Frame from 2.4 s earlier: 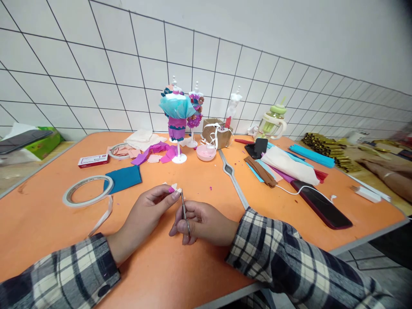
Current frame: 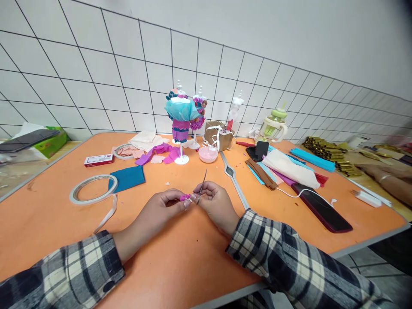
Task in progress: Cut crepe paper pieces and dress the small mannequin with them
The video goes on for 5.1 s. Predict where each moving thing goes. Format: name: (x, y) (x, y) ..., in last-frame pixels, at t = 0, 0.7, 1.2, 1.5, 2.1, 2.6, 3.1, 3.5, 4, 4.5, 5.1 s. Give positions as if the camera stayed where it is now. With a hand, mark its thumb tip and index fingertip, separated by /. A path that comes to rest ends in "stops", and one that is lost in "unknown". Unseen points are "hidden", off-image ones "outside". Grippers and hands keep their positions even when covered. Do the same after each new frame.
small metal scissors: (202, 188) (203, 192) (202, 192) (198, 217) stops
small magenta and pale pink crepe paper piece: (187, 198) (186, 202) (188, 195) (181, 189) (182, 191) (182, 192) (182, 191) (182, 192) (182, 194) stops
left hand: (192, 201)/(193, 203) (192, 207)/(189, 210) (186, 197)/(187, 200) (178, 192)/(179, 192) (181, 193)/(182, 195) (181, 193)/(182, 196) (181, 194)/(182, 195) (181, 194)/(182, 196) (182, 195)/(182, 198) stops
right hand: (189, 197)/(194, 193) (190, 203)/(197, 196) (188, 201)/(197, 196) (188, 225)/(193, 226) (187, 230)/(192, 229) (186, 233)/(189, 230) (188, 231)/(187, 231) (187, 230)/(190, 231) (187, 230)/(190, 231) (188, 233)/(191, 233) (189, 236)/(191, 234)

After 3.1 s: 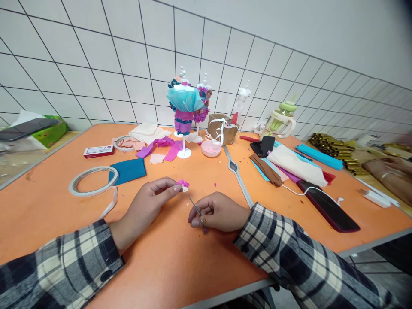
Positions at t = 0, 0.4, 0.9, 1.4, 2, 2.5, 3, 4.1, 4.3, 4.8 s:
small metal scissors: (198, 213) (199, 210) (199, 211) (199, 213) (199, 213) (200, 212) (201, 214) (204, 190) (202, 193) (208, 188)
small magenta and pale pink crepe paper piece: (184, 185) (184, 186) (184, 188) (184, 190) (184, 190) (183, 189) (183, 190) (192, 209) (191, 209) (196, 197)
left hand: (183, 188)/(184, 190) (183, 188)/(184, 191) (184, 190)/(184, 193) (182, 191)/(183, 195) (183, 191)/(183, 195) (181, 191)/(183, 192) (181, 191)/(182, 193) (193, 207)/(190, 214) (193, 206)/(189, 213) (188, 199)/(190, 201)
right hand: (190, 226)/(189, 226) (189, 226)/(192, 226) (189, 226)/(192, 226) (190, 229)/(193, 229) (191, 233)/(193, 229) (191, 228)/(195, 229) (190, 231)/(196, 228) (189, 206)/(195, 198) (188, 209)/(197, 200) (192, 200)/(204, 192)

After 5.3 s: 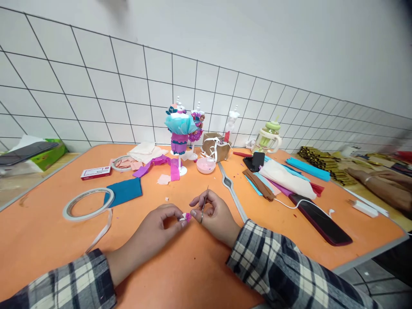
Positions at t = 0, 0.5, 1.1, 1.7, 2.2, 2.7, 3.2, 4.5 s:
small metal scissors: (204, 203) (199, 209) (208, 200) (203, 204) (201, 207) (202, 206) (203, 205) (196, 229)
small magenta and pale pink crepe paper piece: (187, 216) (188, 221) (191, 208) (185, 207) (187, 220) (187, 215) (186, 215) (180, 209)
left hand: (189, 219)/(186, 225) (187, 217)/(186, 218) (190, 217)/(188, 207) (185, 207)/(183, 209) (189, 217)/(185, 221) (190, 223)/(189, 199) (191, 220)/(188, 226) (183, 215)/(181, 219)
right hand: (190, 214)/(200, 208) (190, 218)/(196, 213) (193, 206)/(204, 204) (187, 210)/(198, 209) (188, 216)/(196, 209) (193, 213)/(199, 206) (191, 215)/(199, 205) (187, 248)/(187, 240)

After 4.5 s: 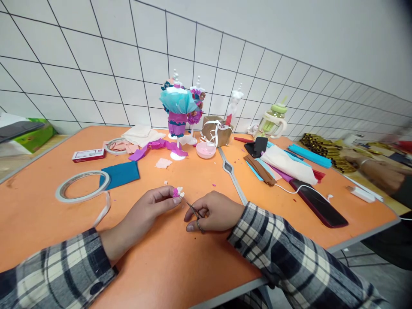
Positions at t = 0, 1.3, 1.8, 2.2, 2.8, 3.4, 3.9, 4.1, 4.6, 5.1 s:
small metal scissors: (195, 212) (197, 213) (199, 191) (200, 192) (199, 188) (193, 204) (190, 211) (190, 210) (191, 211) (191, 214)
small magenta and pale pink crepe paper piece: (178, 192) (178, 192) (183, 198) (182, 199) (188, 202) (178, 190) (177, 188) (179, 190) stops
left hand: (181, 199)/(180, 202) (181, 198)/(180, 199) (189, 203)/(186, 207) (189, 204)/(187, 209) (187, 200)/(186, 201) (175, 189)/(174, 189) (175, 188)/(173, 189) (176, 190)/(173, 192) stops
right hand: (186, 231)/(186, 223) (190, 233)/(187, 226) (187, 202)/(184, 182) (187, 203)/(185, 184) (189, 203)/(187, 185) (184, 220)/(184, 209) (179, 231)/(180, 218) (178, 230)/(179, 218) (179, 230)/(180, 219) (180, 231)/(178, 222)

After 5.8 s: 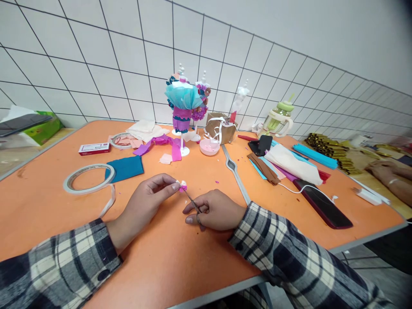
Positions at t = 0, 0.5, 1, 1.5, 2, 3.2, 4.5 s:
small metal scissors: (196, 207) (197, 207) (197, 209) (197, 209) (197, 208) (205, 185) (201, 188)
small magenta and pale pink crepe paper piece: (183, 186) (183, 188) (183, 188) (182, 187) (182, 187) (189, 195) (191, 195)
left hand: (180, 186)/(178, 188) (181, 187)/(178, 189) (180, 187)/(178, 189) (181, 187)/(178, 189) (180, 186)/(178, 188) (188, 193)/(185, 196) (191, 192)/(187, 199)
right hand: (184, 223)/(184, 217) (185, 223)/(185, 217) (186, 225)/(184, 218) (186, 225)/(183, 219) (185, 224)/(184, 218) (193, 195)/(190, 180) (183, 203)/(198, 195)

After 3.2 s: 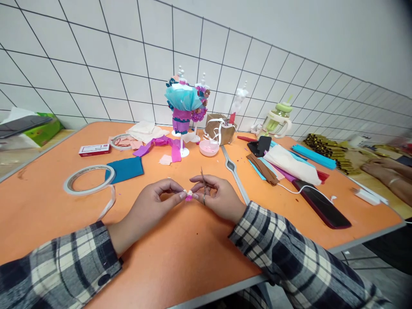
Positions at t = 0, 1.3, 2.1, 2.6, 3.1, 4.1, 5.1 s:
small metal scissors: (204, 185) (201, 188) (201, 190) (199, 195) (196, 204) stops
small magenta and pale pink crepe paper piece: (189, 196) (191, 195) (194, 198) (180, 181) (183, 184) stops
left hand: (187, 193)/(185, 197) (190, 193)/(186, 199) (191, 199)/(190, 201) (181, 183)/(181, 184) (183, 186)/(182, 187) (184, 186)/(181, 188) (184, 186)/(179, 191)
right hand: (192, 195)/(190, 181) (182, 203)/(198, 196) (192, 203)/(197, 199) (188, 208)/(192, 204) (186, 219)/(188, 214) (186, 222)/(186, 217) (185, 224)/(187, 215)

